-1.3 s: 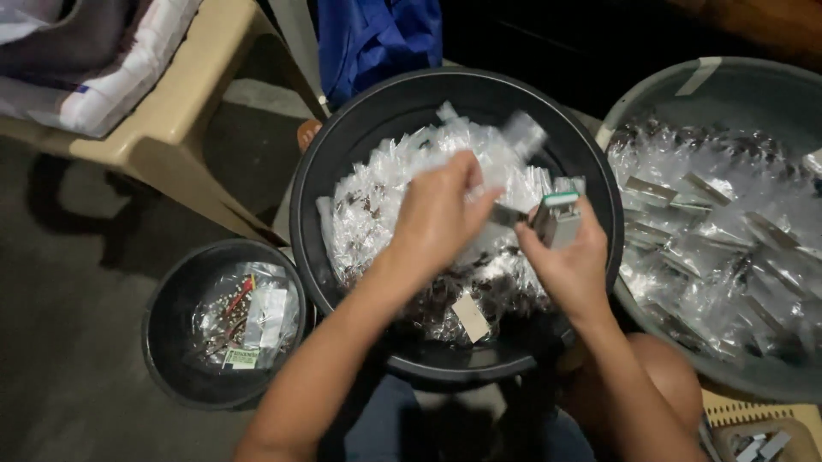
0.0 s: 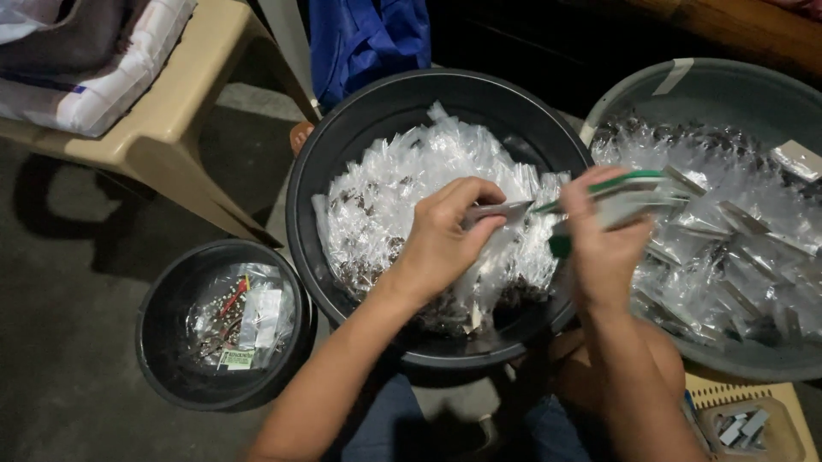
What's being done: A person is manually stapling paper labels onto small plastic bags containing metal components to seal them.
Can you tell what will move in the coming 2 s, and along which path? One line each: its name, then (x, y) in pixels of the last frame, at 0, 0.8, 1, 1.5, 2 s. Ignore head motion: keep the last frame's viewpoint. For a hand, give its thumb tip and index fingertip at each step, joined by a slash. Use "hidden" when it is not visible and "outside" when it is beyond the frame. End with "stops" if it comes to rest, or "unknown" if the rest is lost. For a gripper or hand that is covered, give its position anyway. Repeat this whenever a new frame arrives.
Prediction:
green and silver stapler: (614, 203) (552, 193) (542, 202) (570, 240) (546, 248)
small plastic bag of metal parts with folded paper label: (501, 231) (512, 256) (511, 260) (506, 248) (502, 251)
left hand: (508, 223)/(509, 203) (512, 252)/(504, 237) (515, 259)/(505, 246) (506, 242)/(472, 221) (480, 248)/(476, 239)
right hand: (564, 188)/(584, 189) (538, 164)/(543, 196) (527, 173)/(534, 203) (529, 245)/(552, 237) (525, 258)/(537, 243)

